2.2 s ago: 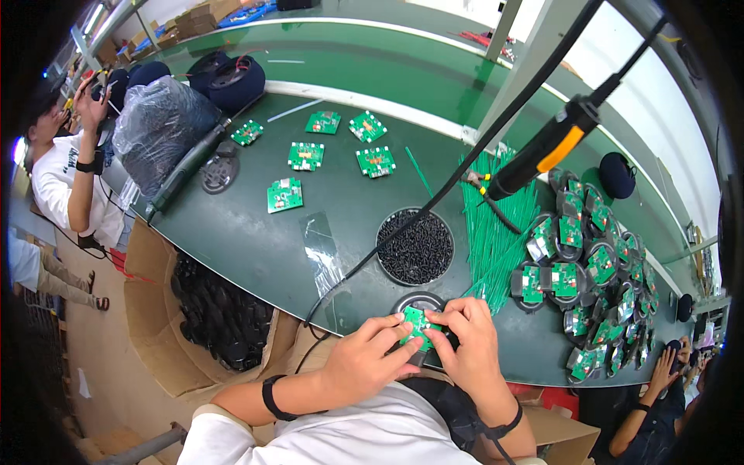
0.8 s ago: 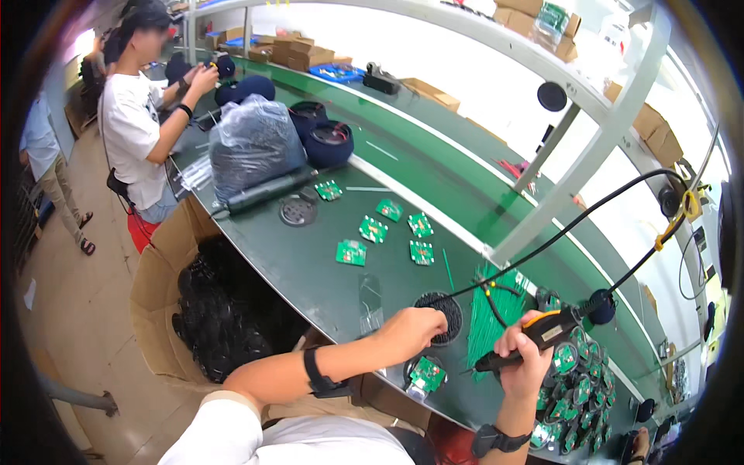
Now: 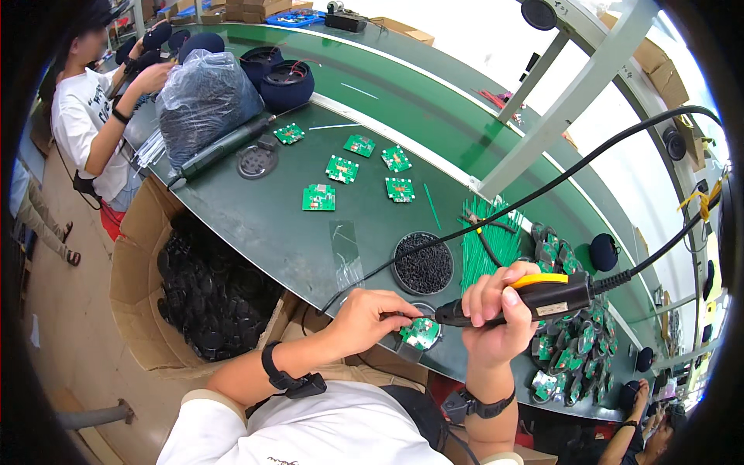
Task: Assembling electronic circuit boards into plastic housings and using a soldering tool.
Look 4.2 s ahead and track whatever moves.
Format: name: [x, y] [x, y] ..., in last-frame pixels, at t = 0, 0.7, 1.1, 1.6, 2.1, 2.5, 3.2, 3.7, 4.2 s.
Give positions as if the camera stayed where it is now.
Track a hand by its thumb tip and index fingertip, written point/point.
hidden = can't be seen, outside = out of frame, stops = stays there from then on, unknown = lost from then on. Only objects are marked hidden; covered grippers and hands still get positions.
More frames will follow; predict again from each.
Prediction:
black and yellow electric screwdriver: [523, 299] [523, 302] [525, 306] [525, 306] [530, 307] [533, 313] [531, 309] [539, 307] [540, 301]
left hand: [406, 322]/[419, 312] [412, 325]/[418, 314] [412, 324]/[416, 314] [411, 327]/[412, 316] [410, 327]/[411, 315] [408, 327]/[409, 315] [409, 328]/[409, 312] [399, 339]/[401, 321] [396, 304]/[404, 296]
right hand: [508, 290]/[511, 273] [508, 292]/[511, 274] [513, 296]/[516, 277] [513, 299]/[516, 278] [520, 300]/[521, 280] [525, 306]/[528, 285] [522, 304]/[524, 282] [532, 295]/[534, 278] [520, 292]/[528, 280]

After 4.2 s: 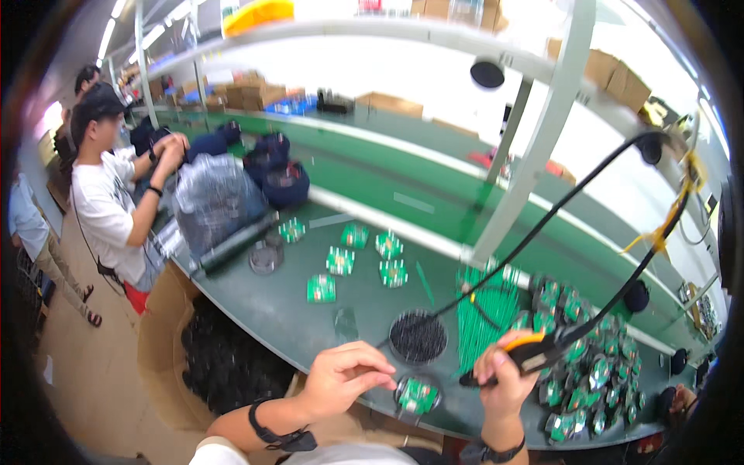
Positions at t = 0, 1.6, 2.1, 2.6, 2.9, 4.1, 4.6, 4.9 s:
black and yellow electric screwdriver: [523, 357] [529, 356] [522, 358] [507, 352] [492, 358] [480, 364] stops
left hand: [385, 376]/[390, 369] [411, 327]/[412, 321] [421, 322]/[422, 319] [407, 384]/[408, 378] [410, 386]/[410, 378] [415, 426]/[414, 393] stops
right hand: [498, 353]/[507, 340] [500, 351]/[511, 338] [499, 351]/[509, 338] [486, 344]/[496, 330] [471, 349]/[480, 334] [452, 357]/[465, 342] [443, 358]/[456, 343] [442, 361]/[457, 348]

